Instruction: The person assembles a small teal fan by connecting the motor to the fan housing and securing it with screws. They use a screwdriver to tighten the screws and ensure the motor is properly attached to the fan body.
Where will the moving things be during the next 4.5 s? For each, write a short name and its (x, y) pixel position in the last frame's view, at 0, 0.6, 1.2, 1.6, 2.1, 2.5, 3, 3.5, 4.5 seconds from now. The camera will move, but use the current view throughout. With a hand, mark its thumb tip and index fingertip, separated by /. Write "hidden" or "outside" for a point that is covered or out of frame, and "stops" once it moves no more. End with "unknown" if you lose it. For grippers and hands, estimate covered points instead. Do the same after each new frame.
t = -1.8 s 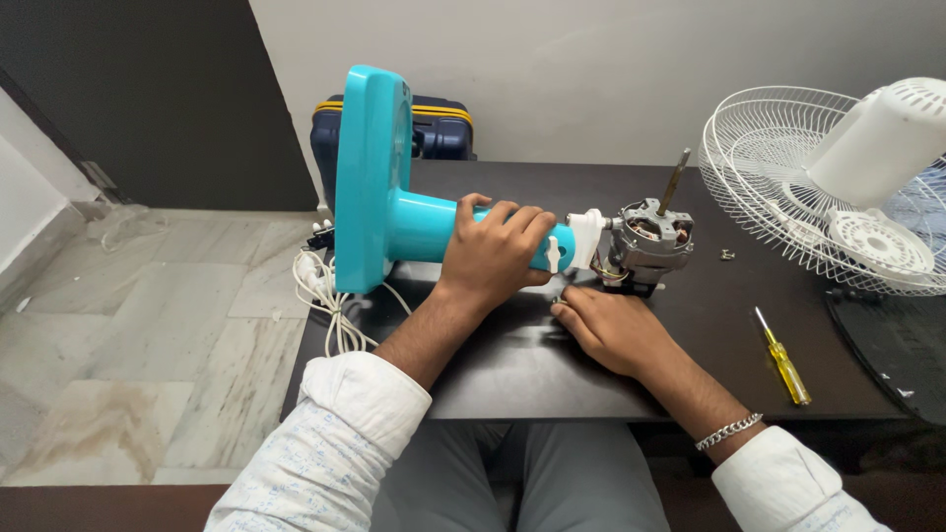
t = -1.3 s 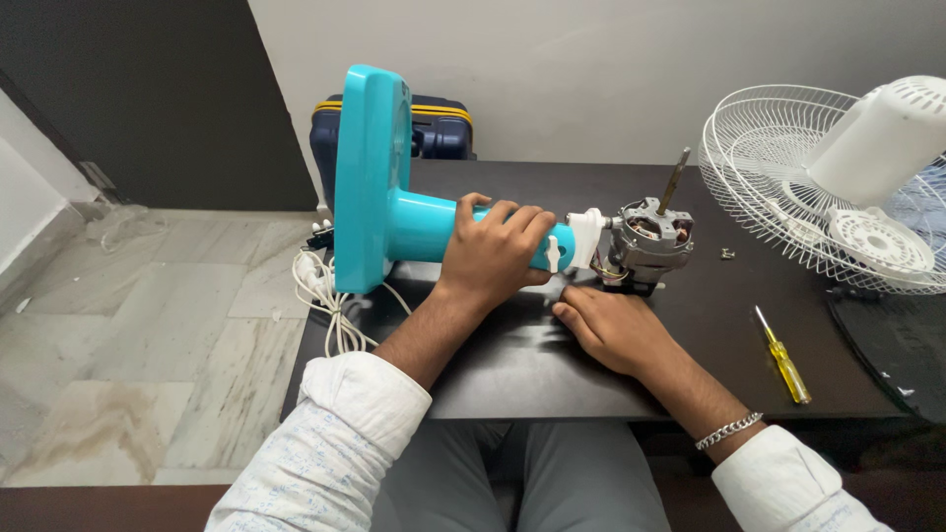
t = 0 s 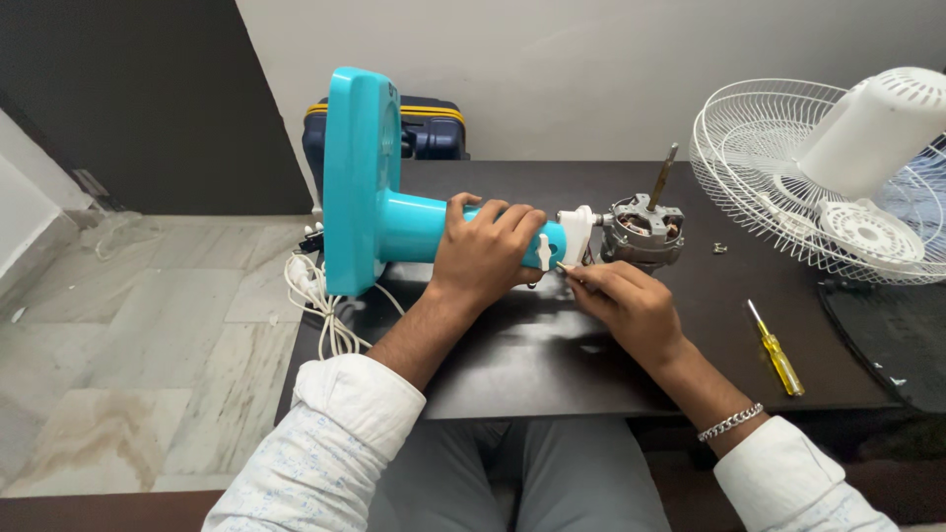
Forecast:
small metal bolt: (563, 267) (556, 250) hidden hidden hidden hidden hidden hidden hidden
left hand: (533, 263)/(537, 222) (532, 265)/(536, 222) (533, 263)/(536, 221) (534, 270)/(536, 222) (542, 263)/(555, 232) (545, 257)/(546, 240) (534, 258)/(547, 243) (536, 250)/(546, 238) (536, 245)/(542, 245)
right hand: (572, 287)/(573, 268) (557, 267)/(565, 251) (557, 268)/(559, 254) (549, 282)/(563, 256) (597, 281)/(658, 199) (601, 291)/(672, 200) (600, 288)/(665, 207) (576, 303)/(587, 290) (543, 307)/(543, 297)

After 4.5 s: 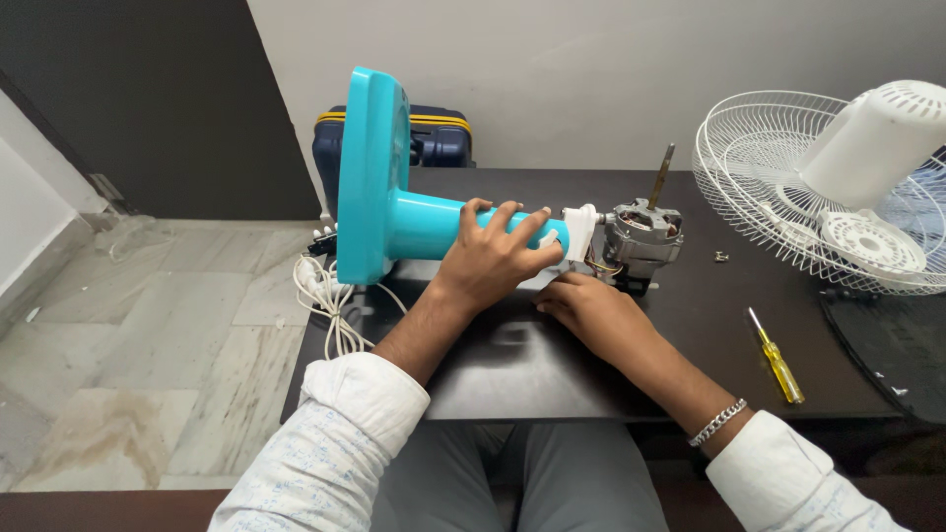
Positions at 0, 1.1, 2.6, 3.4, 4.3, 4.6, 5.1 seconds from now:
teal fan body with motor: (439, 228) (437, 229) (426, 204) (438, 210) (434, 213) (437, 220) (443, 233)
left hand: (539, 249)/(545, 249) (540, 246)/(543, 247) (524, 254)/(540, 208) (558, 232)/(561, 184) (560, 236)/(523, 247) stops
right hand: (546, 311)/(546, 301) (608, 286)/(626, 270) (645, 322)/(694, 264) (668, 289)/(738, 242) (659, 251)/(677, 236) (652, 243)/(665, 241) (643, 241)/(656, 245)

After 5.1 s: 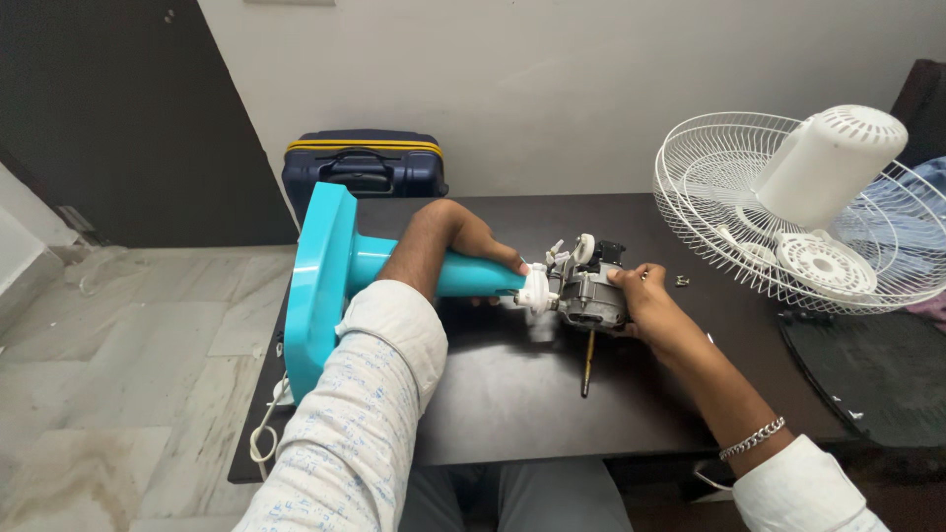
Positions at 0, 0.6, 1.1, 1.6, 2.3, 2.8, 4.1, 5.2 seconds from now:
left hand: (525, 271)/(493, 284) (508, 292)/(485, 288) (511, 300)/(483, 284) stops
right hand: (614, 270)/(628, 272) (660, 246)/(649, 255) (558, 240)/(546, 226) (523, 268)/(514, 255) (524, 276)/(512, 262) stops

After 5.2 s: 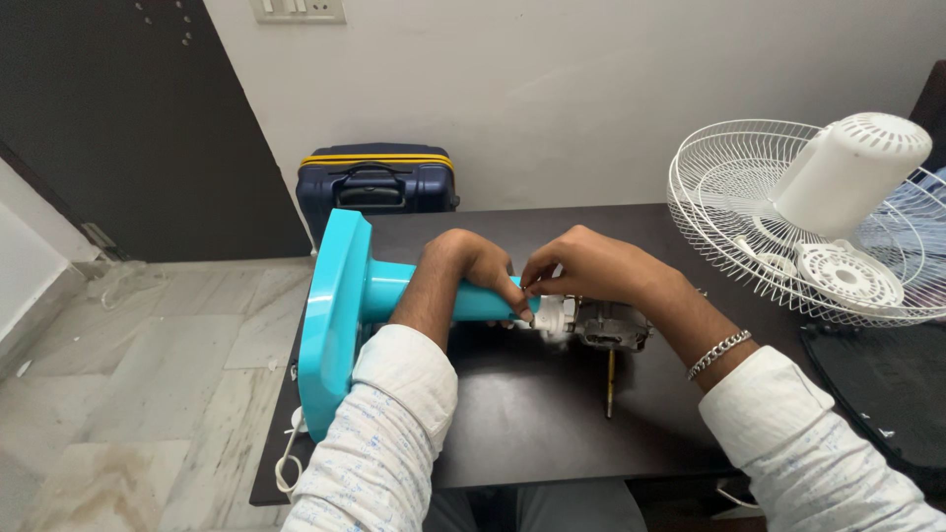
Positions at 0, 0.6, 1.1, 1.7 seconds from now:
right hand: (535, 291)/(526, 285) (536, 291)/(525, 281) (545, 281)/(529, 268) (558, 279)/(530, 268)

